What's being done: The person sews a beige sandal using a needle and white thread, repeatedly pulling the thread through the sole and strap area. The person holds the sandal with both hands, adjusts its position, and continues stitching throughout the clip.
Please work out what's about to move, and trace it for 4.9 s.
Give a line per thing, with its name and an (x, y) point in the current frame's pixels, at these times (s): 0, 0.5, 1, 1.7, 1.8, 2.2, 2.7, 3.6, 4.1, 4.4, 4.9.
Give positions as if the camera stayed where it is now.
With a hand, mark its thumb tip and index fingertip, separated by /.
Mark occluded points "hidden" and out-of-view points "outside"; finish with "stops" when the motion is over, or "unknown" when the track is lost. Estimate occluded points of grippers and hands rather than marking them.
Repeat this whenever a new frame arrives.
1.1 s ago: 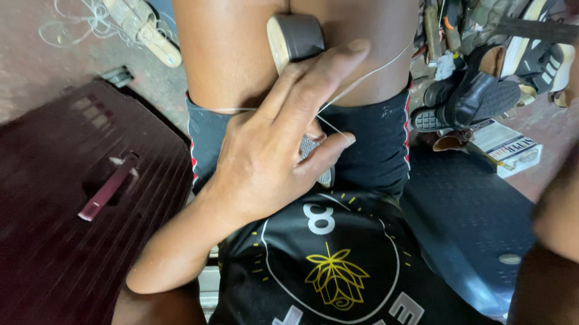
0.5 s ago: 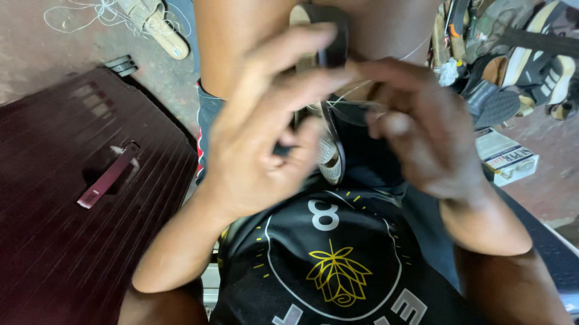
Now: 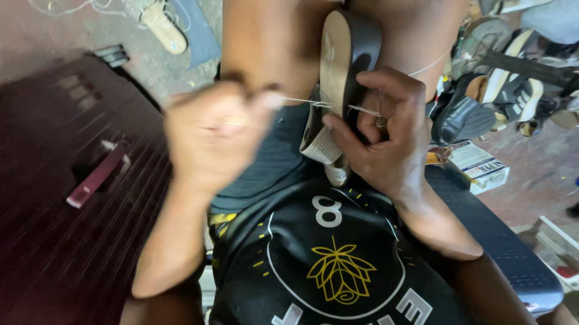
beige sandal with dark heel: (342, 95) (320, 113) (309, 118) (341, 108) (351, 100) (357, 75) (354, 101) (355, 166) (366, 157) (371, 151) (367, 146)
stitching awl with yellow wooden handle: (380, 117) (377, 131) (404, 127) (456, 120) (453, 115) (461, 56) (459, 103) (446, 138) (422, 164) stops
white stitching thread: (308, 101) (334, 120) (340, 116) (382, 114) (365, 109) (375, 93) (374, 108) (413, 123) (406, 144) (412, 135) (410, 132)
left hand: (276, 93)/(222, 133) (277, 120)/(263, 96) (318, 118)/(292, 122) (337, 121)/(303, 102) (343, 117)/(316, 85) (331, 93)/(298, 94) (314, 78)/(292, 21) (387, 133)/(375, 71) (364, 134)/(394, 75) (366, 133)/(397, 71) (363, 127)/(395, 66)
right hand: (328, 116)/(369, 81) (336, 136)/(373, 90) (332, 144)/(384, 76) (470, 118)/(459, 119) (470, 114)/(455, 114) (432, 68)/(427, 82) (494, 62)/(473, 83) (475, 99)/(462, 79) (394, 151)/(393, 141) (387, 146)/(381, 133) (394, 148)/(386, 133)

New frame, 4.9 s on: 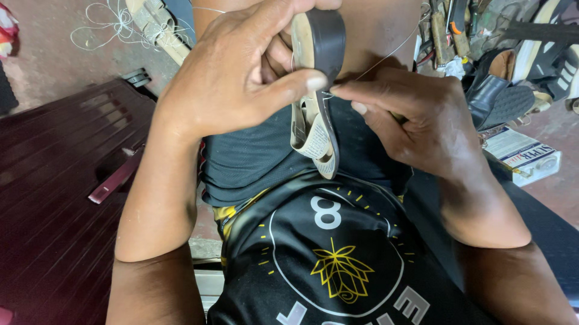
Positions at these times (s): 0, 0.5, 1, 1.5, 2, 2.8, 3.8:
beige sandal with dark heel: (316, 95) (309, 90) (314, 101) (314, 102) (313, 102) (310, 94) (323, 85)
stitching awl with yellow wooden handle: (389, 112) (390, 99) (394, 78) (392, 79) (386, 88) (379, 89) (404, 64)
white stitching thread: (362, 75) (332, 90) (334, 99) (332, 99) (330, 102) (326, 97) (289, 99)
left hand: (315, 79)/outside (302, 82)/outside (302, 91)/outside (304, 93)/(316, 6) (302, 95)/(307, 20) (304, 92)/(300, 17) (275, 117)/(260, 74)
right hand: (362, 103)/(343, 84) (370, 93)/(346, 83) (375, 88)/(353, 82) (359, 89)/(348, 87) (355, 90)/(341, 89) (340, 93)/(338, 89) (373, 80)/(382, 66)

